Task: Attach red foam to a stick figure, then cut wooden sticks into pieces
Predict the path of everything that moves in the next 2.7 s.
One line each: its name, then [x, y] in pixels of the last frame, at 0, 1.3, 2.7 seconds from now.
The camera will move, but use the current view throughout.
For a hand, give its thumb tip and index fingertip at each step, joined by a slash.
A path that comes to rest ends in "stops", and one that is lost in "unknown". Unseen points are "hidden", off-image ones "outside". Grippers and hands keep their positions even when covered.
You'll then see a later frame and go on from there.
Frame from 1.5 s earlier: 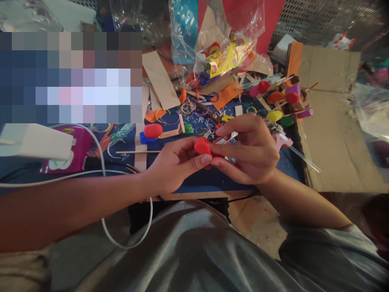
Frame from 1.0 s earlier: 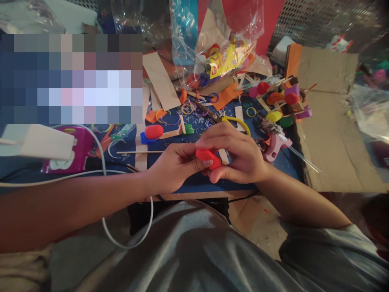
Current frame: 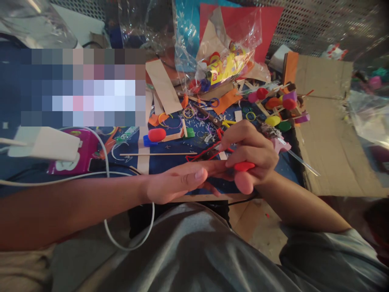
red foam clay lump: [244, 166] [220, 167] [216, 162]
left hand: [210, 168]/[248, 180] [223, 167]/[220, 175] [223, 165]/[222, 170]
right hand: [231, 196]/[227, 169] [204, 192]/[197, 150] [213, 190]/[200, 144]

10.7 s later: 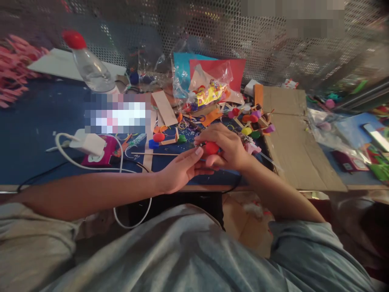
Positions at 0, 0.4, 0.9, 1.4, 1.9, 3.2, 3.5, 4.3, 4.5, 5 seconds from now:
red foam clay lump: [210, 149] [200, 144] [197, 150] [196, 148] [195, 148] [197, 148] [197, 148] [196, 148] [192, 143] [193, 143]
left hand: [204, 147]/[214, 156] [199, 141]/[204, 150] [202, 147]/[201, 157] [205, 154]/[203, 155] [203, 147]/[202, 158] [203, 148]/[202, 153] [204, 148]/[202, 153] [197, 144]/[200, 152] [193, 140]/[198, 148] [193, 138]/[197, 150]
right hand: [205, 171]/[193, 142] [195, 169]/[190, 135] [192, 164]/[188, 143] [193, 157]/[187, 138] [191, 157]/[186, 139] [192, 159]/[186, 142] [192, 159]/[187, 143] [192, 160]/[189, 142] [193, 161]/[193, 132] [192, 160]/[192, 135]

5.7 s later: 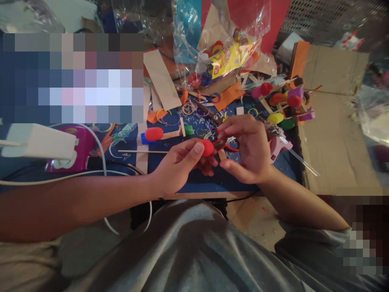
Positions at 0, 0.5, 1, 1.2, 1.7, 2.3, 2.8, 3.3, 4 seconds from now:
red foam clay lump: [207, 148] [207, 149] [206, 147] [206, 148] [206, 148] [212, 156] [214, 158] stops
left hand: [208, 140]/[213, 159] [207, 141]/[212, 161] [211, 141]/[210, 158] [209, 141]/[210, 159] [207, 139]/[210, 159] [225, 156]/[218, 164] [225, 160]/[219, 157] [225, 159]/[219, 163] [224, 169]/[223, 158]
right hand: [215, 169]/[222, 134] [216, 168]/[210, 133] [214, 168]/[204, 139] [217, 163]/[206, 137] [214, 167]/[206, 143] [209, 176]/[202, 139] [207, 176]/[199, 147] [209, 174]/[200, 146] [208, 171]/[199, 153]

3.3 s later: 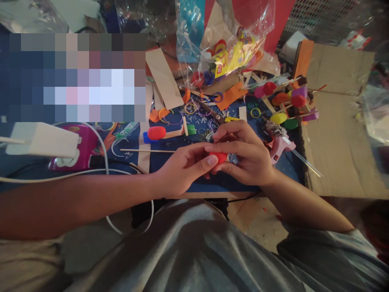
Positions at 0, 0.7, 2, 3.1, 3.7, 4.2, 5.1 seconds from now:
red foam clay lump: [219, 157] [218, 159] [216, 157] [213, 150] stops
left hand: [228, 158]/[221, 162] [228, 168]/[226, 157] [225, 159]/[223, 156] [224, 165]/[223, 142] [224, 164]/[222, 146] stops
right hand: [211, 174]/[203, 145] [210, 171]/[202, 152] [209, 178]/[205, 145] [229, 171]/[211, 141] [227, 168]/[210, 145] [226, 167]/[210, 146] [216, 171]/[212, 138]

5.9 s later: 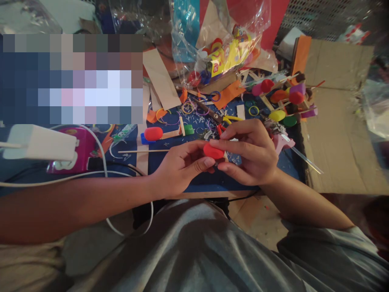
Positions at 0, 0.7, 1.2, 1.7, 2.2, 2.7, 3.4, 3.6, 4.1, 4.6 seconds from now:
left hand: [226, 167]/[220, 156] [227, 166]/[220, 157] [222, 161]/[220, 156] [223, 162]/[222, 152] [219, 153]/[221, 155] [225, 162]/[221, 158] [218, 154]/[216, 157] [223, 165]/[219, 155] [223, 167]/[220, 156] [220, 157]/[219, 152]
right hand: [218, 167]/[210, 141] [219, 169]/[208, 145] [219, 160]/[208, 144] [218, 167]/[205, 147] [217, 170]/[206, 141] [211, 167]/[203, 148] [211, 164]/[205, 147] [212, 162]/[206, 152] [212, 166]/[206, 151] [212, 165]/[208, 150]

